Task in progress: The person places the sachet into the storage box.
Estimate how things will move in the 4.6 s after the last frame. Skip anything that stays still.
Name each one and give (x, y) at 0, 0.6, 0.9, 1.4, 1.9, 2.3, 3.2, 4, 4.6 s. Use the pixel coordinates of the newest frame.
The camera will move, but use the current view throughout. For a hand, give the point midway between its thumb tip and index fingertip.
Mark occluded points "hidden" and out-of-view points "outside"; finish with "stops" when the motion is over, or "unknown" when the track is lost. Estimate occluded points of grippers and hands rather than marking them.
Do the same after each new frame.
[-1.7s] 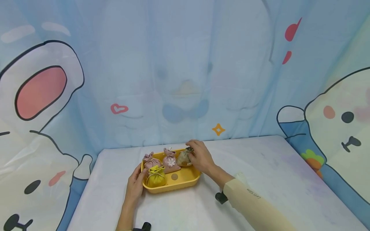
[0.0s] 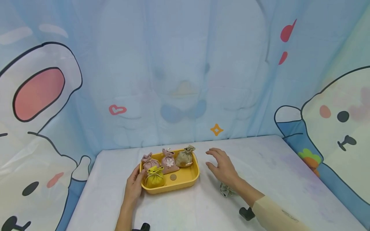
pale mint-white drawstring sachet: (227, 189) (227, 189) (227, 189) (227, 189) (224, 187) (223, 184) (226, 178) (215, 166) (203, 161)
right hand: (216, 156) (219, 161) (222, 166) (228, 177) (231, 181) (231, 178) (230, 165) (225, 155) (214, 150)

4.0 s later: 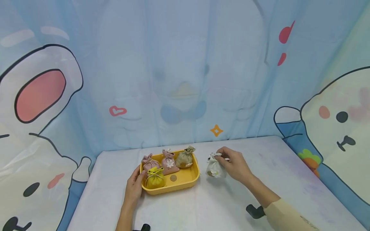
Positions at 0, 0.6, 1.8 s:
pale mint-white drawstring sachet: (214, 167) (203, 162) (180, 167)
right hand: (224, 155) (214, 150) (191, 156)

